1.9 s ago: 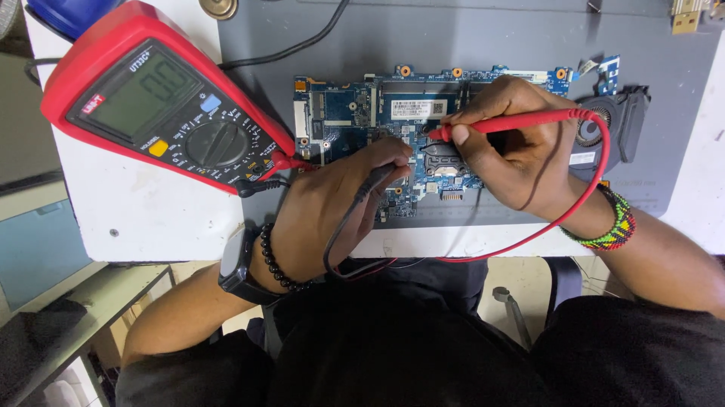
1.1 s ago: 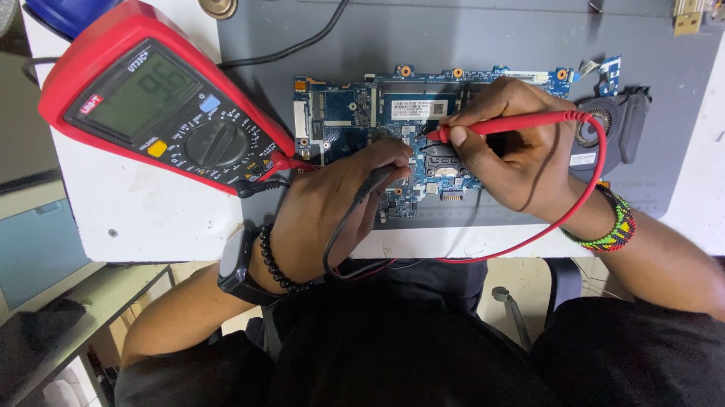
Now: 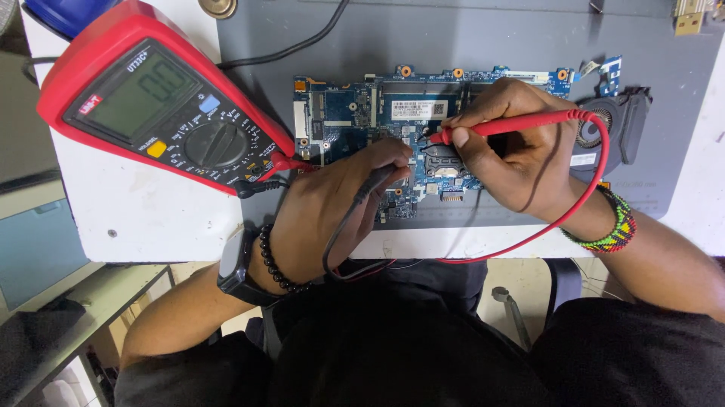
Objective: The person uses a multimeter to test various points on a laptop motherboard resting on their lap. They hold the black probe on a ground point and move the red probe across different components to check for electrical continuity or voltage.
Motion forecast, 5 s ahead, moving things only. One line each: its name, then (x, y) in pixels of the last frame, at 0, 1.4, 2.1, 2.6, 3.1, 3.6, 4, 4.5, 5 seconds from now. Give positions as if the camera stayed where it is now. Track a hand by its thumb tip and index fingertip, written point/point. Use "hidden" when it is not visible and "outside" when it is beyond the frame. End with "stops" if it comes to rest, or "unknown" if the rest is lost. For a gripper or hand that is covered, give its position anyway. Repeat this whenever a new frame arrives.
red multimeter probe: (498, 127) (509, 116) (473, 106) (592, 98) (627, 102) (595, 159) (556, 188) (511, 201) (509, 188)
left hand: (400, 173)/(404, 158) (391, 176)/(405, 154) (384, 175)/(392, 173) (391, 176)/(397, 159) (396, 172)/(408, 148) (398, 170)/(403, 149) (396, 168)/(395, 160) (378, 163)/(393, 159) (362, 169)/(386, 161)
right hand: (456, 127)/(457, 125) (467, 115)/(473, 108) (422, 101)/(442, 92) (563, 115)/(592, 61) (555, 124)/(582, 103) (522, 171)/(543, 160) (493, 187)/(513, 181) (469, 190)/(476, 193) (456, 197)/(476, 181)

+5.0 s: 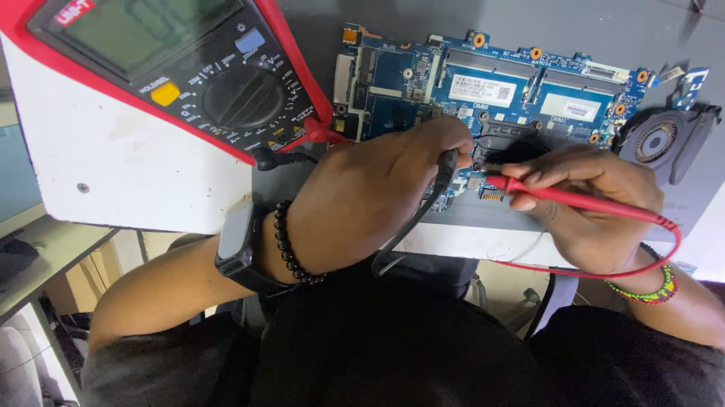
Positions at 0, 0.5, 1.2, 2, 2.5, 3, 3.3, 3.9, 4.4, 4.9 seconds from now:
red multimeter probe: (572, 198) (548, 215) (531, 225) stops
left hand: (419, 156)/(457, 152) (433, 154)/(456, 150) (440, 166)/(461, 146) (435, 153)/(457, 148) (441, 157)/(457, 146) (436, 156)/(455, 149) (441, 159)/(458, 153) (439, 160)/(457, 149) (438, 160)/(456, 148) (435, 156)/(456, 151)
right hand: (506, 198)/(532, 184) (485, 213)/(508, 206) (466, 218)/(499, 216) (467, 216)/(494, 214) (464, 216)/(495, 214) (466, 215)/(496, 218) (466, 215)/(494, 218) (467, 216)/(490, 215) stops

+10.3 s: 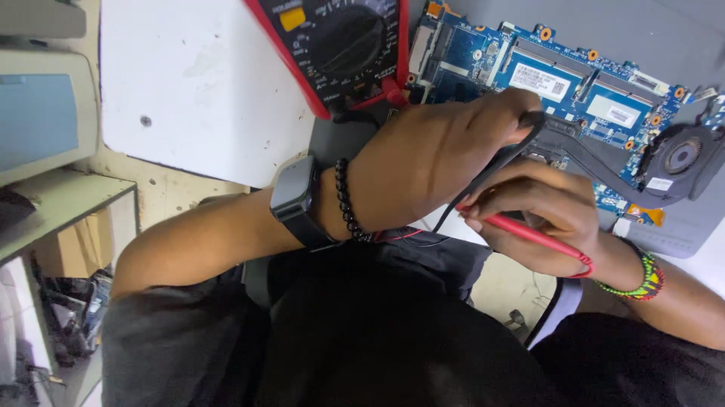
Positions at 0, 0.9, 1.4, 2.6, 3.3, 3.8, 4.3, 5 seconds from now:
red multimeter probe: (523, 231) (590, 187) (597, 184) (592, 191) stops
black multimeter probe: (531, 122) (509, 125) stops
left hand: (520, 139)/(528, 110) (531, 131)/(531, 120) (524, 139)/(536, 122) stops
right hand: (463, 225)/(476, 213) (547, 176)/(549, 167) (538, 176)/(559, 173) (527, 180)/(547, 182) stops

